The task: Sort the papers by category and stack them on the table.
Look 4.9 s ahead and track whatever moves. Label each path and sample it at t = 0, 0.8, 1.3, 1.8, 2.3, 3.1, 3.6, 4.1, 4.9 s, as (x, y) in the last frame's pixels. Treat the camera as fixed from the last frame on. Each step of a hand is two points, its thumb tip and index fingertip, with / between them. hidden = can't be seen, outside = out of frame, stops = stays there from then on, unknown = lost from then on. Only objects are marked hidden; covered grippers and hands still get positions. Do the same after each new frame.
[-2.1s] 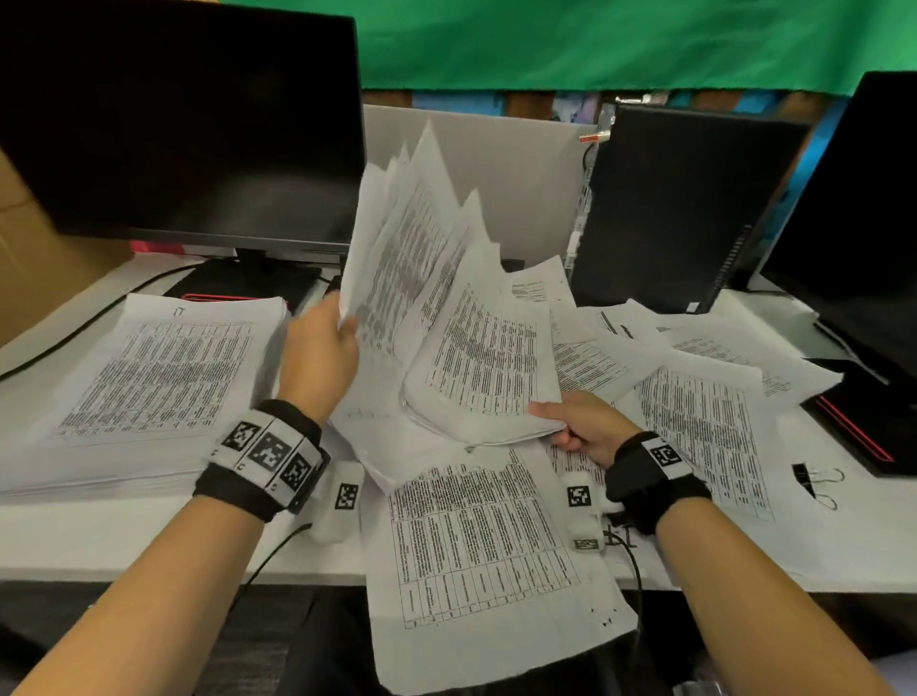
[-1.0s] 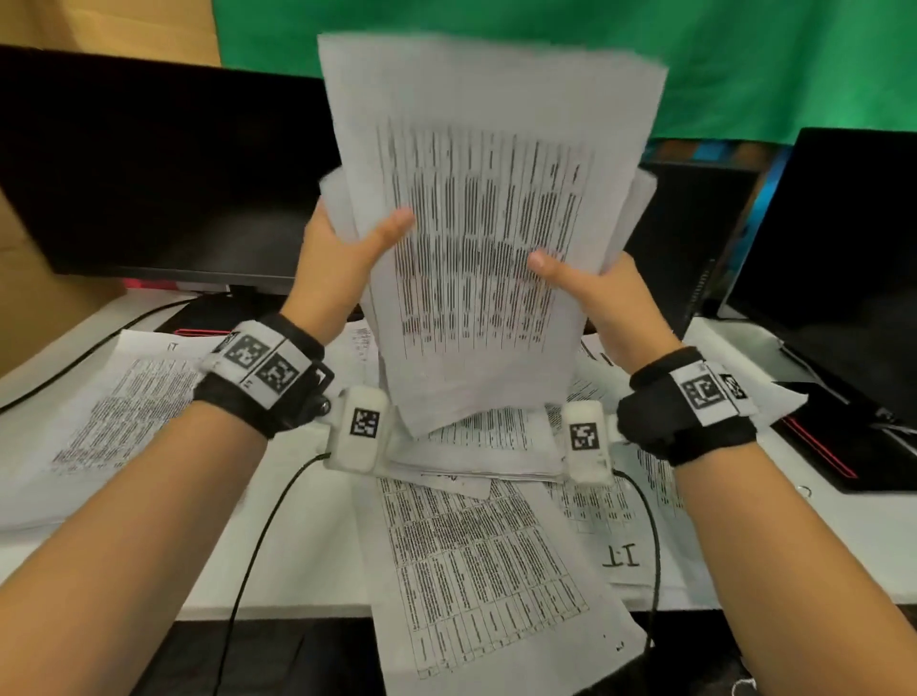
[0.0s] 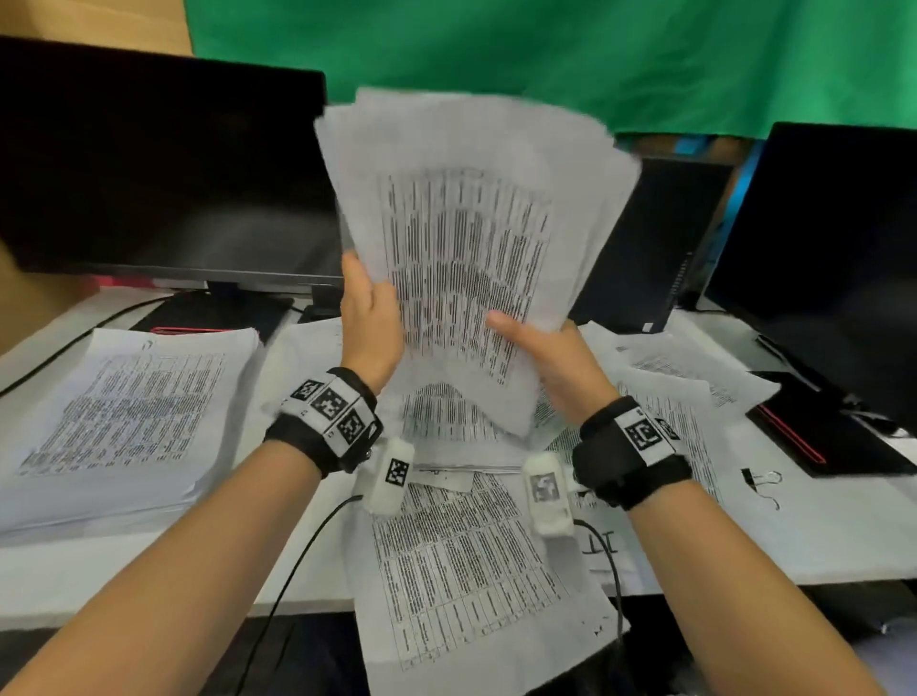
stack of printed table sheets: (451, 423) hidden hidden (457, 391) (448, 388) stops
sheaf of printed pages: (470, 258) (468, 322) (467, 303) (457, 382) (450, 383) hidden hidden hidden hidden
fanned bunch of printed pages: hidden hidden (348, 355) (348, 355) (348, 355) (384, 288) (310, 115) (459, 305) (480, 333)
left hand: (383, 283)/(389, 249) (370, 234)/(379, 204) (375, 360)/(380, 356) (382, 415)/(370, 407) (375, 407)/(369, 406) (338, 319)/(341, 303) (203, 92)/(184, 68) (372, 353)/(375, 342) (387, 350)/(382, 340)
right hand: (491, 323)/(497, 295) (512, 279)/(510, 260) (464, 395)/(475, 381) (497, 406)/(508, 394) (492, 412)/(500, 404) (501, 411)/(501, 402) (500, 339)/(528, 332) (507, 336)/(506, 329) (546, 341)/(529, 334)

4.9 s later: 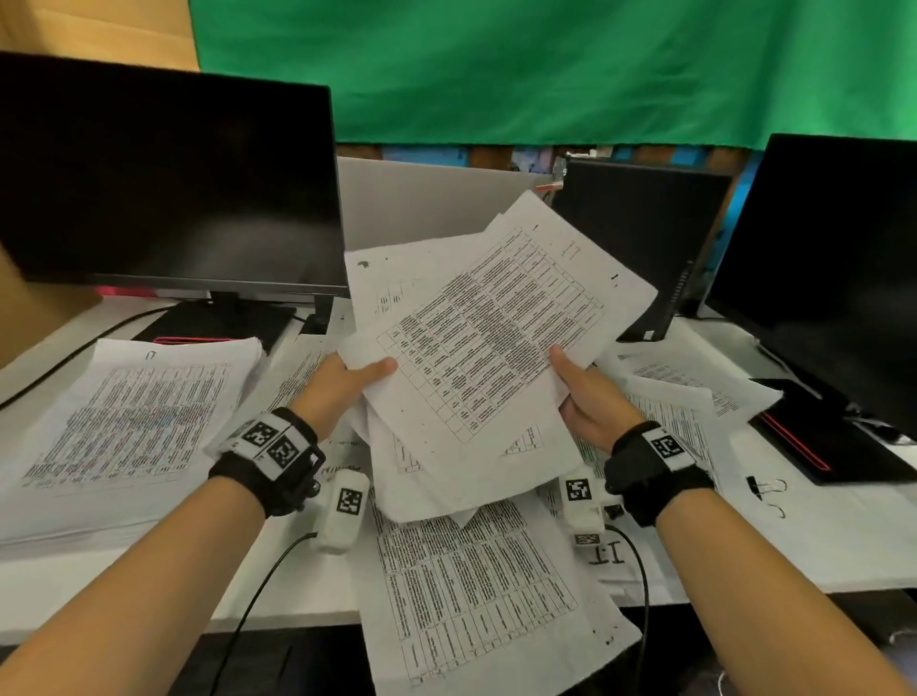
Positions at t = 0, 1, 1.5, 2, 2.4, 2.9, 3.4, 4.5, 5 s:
stack of printed table sheets: (457, 403) (457, 403) (457, 403) (457, 403) (457, 403) (480, 417) (468, 408) (454, 403) (460, 402)
fanned bunch of printed pages: (487, 344) (340, 284) (335, 271) (414, 294) (429, 315) (447, 375) (466, 400) hidden hidden
thin bunch of printed pages: (294, 376) (294, 376) (294, 376) (294, 376) (294, 376) (294, 376) (294, 376) (357, 377) (404, 292)
left hand: (391, 360)/(386, 350) (311, 374)/(305, 378) (303, 356)/(306, 358) (356, 377)/(344, 381) (337, 354)/(320, 358) (395, 380)/(385, 406) (431, 460)/(427, 454) (321, 376)/(305, 376) (365, 323)/(357, 322)
right hand: (549, 351)/(533, 343) (451, 447)/(480, 417) (492, 382)/(492, 396) (511, 300)/(467, 324) (519, 394)/(512, 384) (505, 446)/(499, 426) (505, 403)/(504, 410) (487, 440)/(520, 413) (487, 439)/(515, 413)

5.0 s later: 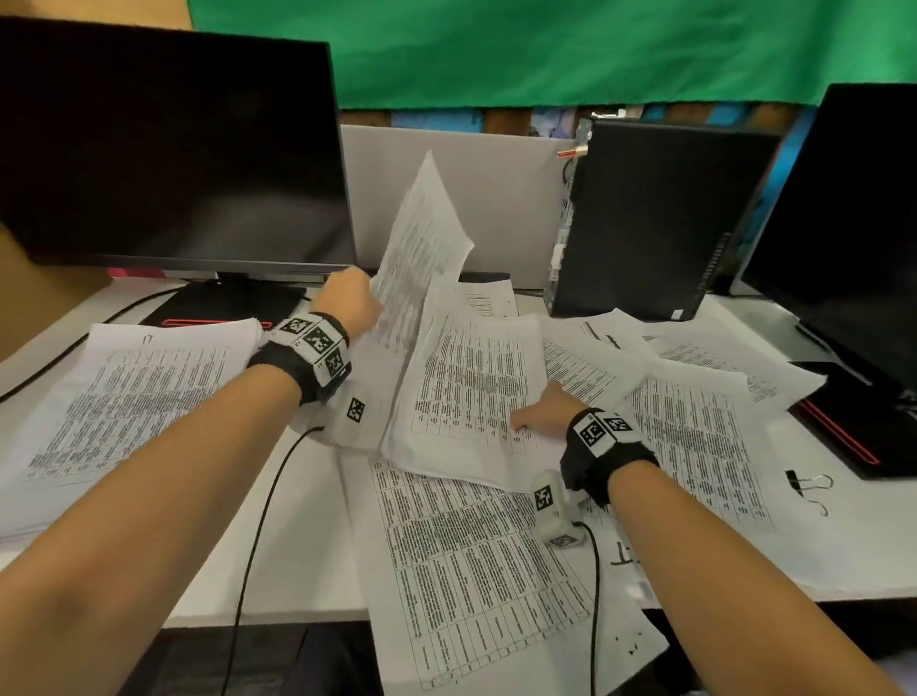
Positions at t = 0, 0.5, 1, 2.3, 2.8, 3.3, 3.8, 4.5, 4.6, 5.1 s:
stack of printed table sheets: (473, 390) (480, 447) (480, 447) (481, 394) (485, 267) (493, 276) (485, 304) (483, 406) (486, 402) (494, 397)
thin bunch of printed pages: (408, 273) (510, 137) (510, 317) (482, 384) hidden hidden hidden hidden hidden hidden
left hand: (372, 305)/(364, 303) (424, 173)/(420, 142) (453, 294)/(461, 276) (424, 400)/(381, 383) (389, 319)/(391, 301) (438, 251)/(424, 215) (429, 355)/(408, 346) (366, 409)/(350, 418) (357, 435)/(344, 442) (401, 493)/(394, 454)
right hand: (502, 426)/(531, 397) (547, 238)/(559, 216) (533, 354)/(538, 324) (509, 425)/(527, 401) (525, 343)/(545, 304) (530, 269)/(552, 233) (513, 357)/(524, 341) (530, 425)/(535, 414) (534, 422)/(538, 416) (546, 417)/(548, 411)

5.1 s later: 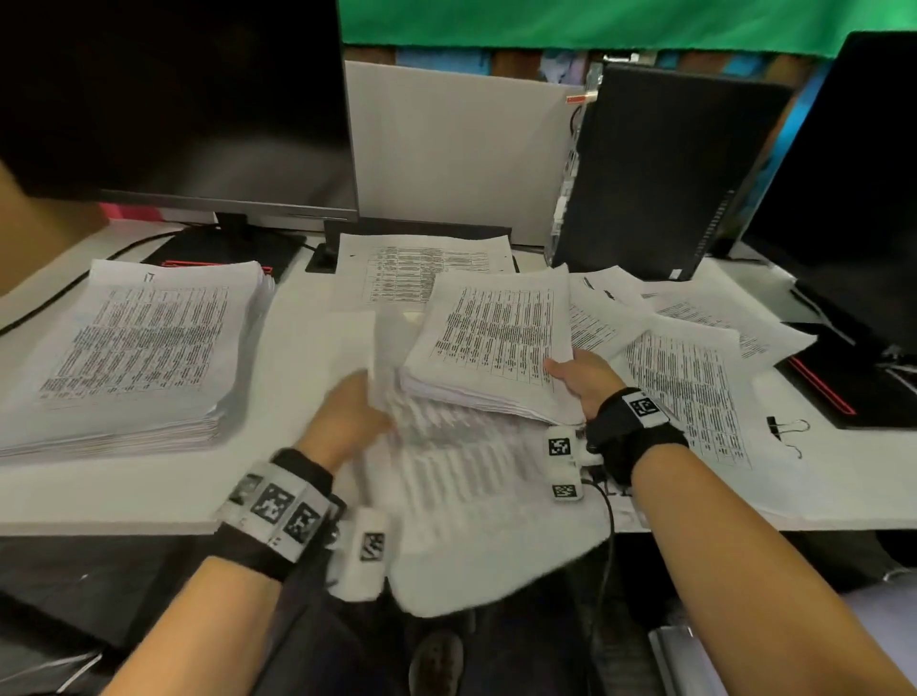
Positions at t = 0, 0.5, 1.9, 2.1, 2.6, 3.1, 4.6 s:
stack of printed table sheets: (494, 337) (482, 422) (474, 361) (476, 356) (494, 359) (472, 344) (451, 244)
long sheet with printed table: (473, 474) (445, 241) (491, 342) (492, 339) (508, 348) hidden hidden
single printed sheet: (413, 267) (413, 267) (441, 259) (462, 198) (427, 275) (479, 338) hidden
left hand: (403, 422)/(397, 389) (375, 232)/(383, 202) (384, 287)/(377, 284) (406, 215)/(405, 209) (420, 319)/(444, 355) (567, 416)/(575, 465) (404, 235)/(391, 203)
right hand: (543, 363)/(545, 359) (533, 360)/(528, 353) (546, 354)/(538, 355) (551, 355)/(543, 353) (551, 356)/(545, 357) (518, 341)/(525, 346) (484, 270)/(495, 244)

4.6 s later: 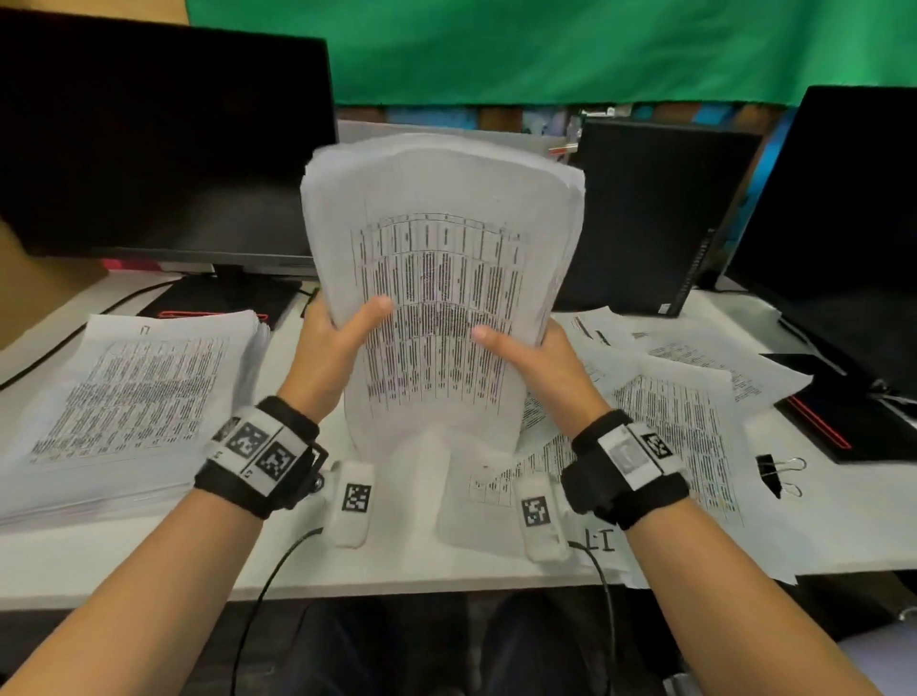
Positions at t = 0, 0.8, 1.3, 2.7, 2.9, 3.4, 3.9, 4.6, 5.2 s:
stack of printed table sheets: (441, 294) (427, 351) (358, 391) (311, 396) stops
loose printed table sheets: (595, 366) (595, 366) (523, 383) (478, 402) (467, 396) (465, 400) (460, 404) (444, 407) (478, 400)
printed table pages: (685, 428) (685, 428) (685, 428) (663, 419) (659, 416) (655, 376) (542, 157) (497, 347) (474, 397)
left hand: (394, 294)/(382, 262) (363, 393)/(364, 401) (271, 394)/(266, 399) (422, 409)/(420, 402) (411, 411)/(414, 404) (407, 418)/(419, 409) (396, 402)/(401, 404) (400, 405)/(384, 375) (391, 367)/(416, 391)
right hand: (473, 324)/(483, 297) (502, 368)/(502, 370) (557, 394)/(548, 386) (562, 509)/(594, 445) (600, 517)/(602, 440) (642, 359)/(629, 327) (544, 221)/(501, 197) (521, 316)/(514, 343) (474, 482)/(441, 448)

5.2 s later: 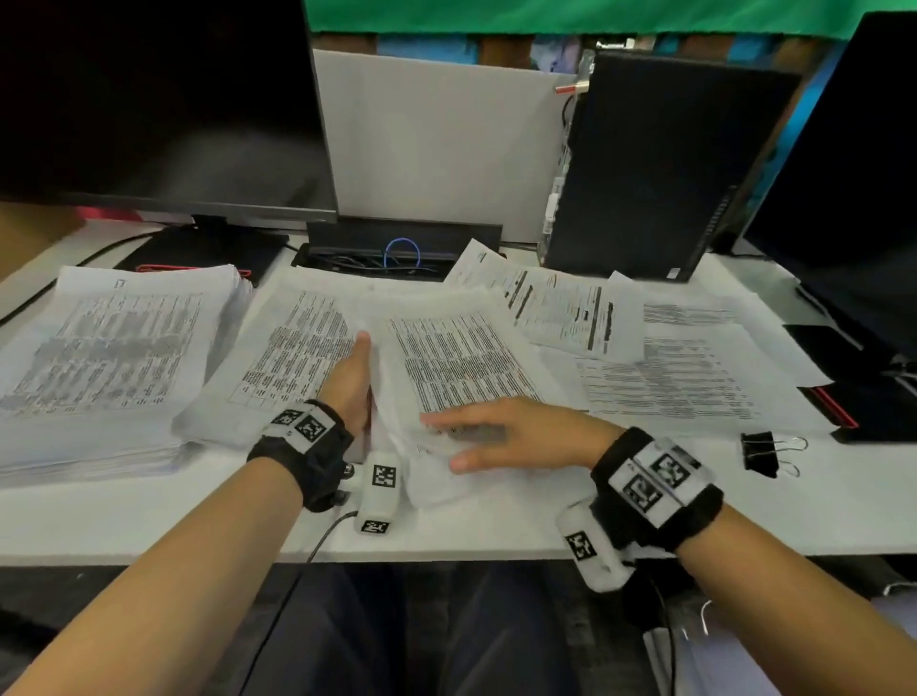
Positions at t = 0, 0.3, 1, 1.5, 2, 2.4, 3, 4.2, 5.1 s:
loose printed table sheets: (458, 370) (468, 381) (436, 360) (395, 365) (420, 345) (439, 348) (457, 385) (450, 366) (453, 378)
printed table pages: (458, 366) (468, 377) (436, 358) hidden hidden hidden hidden hidden hidden
printed form with black bars: (552, 304) (549, 303) (578, 287) (447, 347) (425, 321) (420, 327) (431, 428) hidden hidden
printed list pages: (673, 373) (673, 373) (673, 373) (673, 373) (655, 355) (632, 332) (435, 357) (418, 324) hidden
left hand: (373, 331)/(401, 357) (406, 381)/(404, 364) (378, 371)/(376, 350) (389, 336)/(386, 332) (372, 363)/(379, 355) (384, 362)/(390, 355) (378, 327)/(409, 353) (390, 381)/(395, 364) (403, 386)/(408, 356)
right hand: (451, 456)/(419, 419) (606, 338)/(653, 334) (638, 338)/(637, 321) (449, 417)/(430, 414) (583, 437)/(592, 387) (602, 351)/(596, 340) (432, 400)/(425, 401) (480, 416)/(433, 351) (567, 395)/(525, 344)

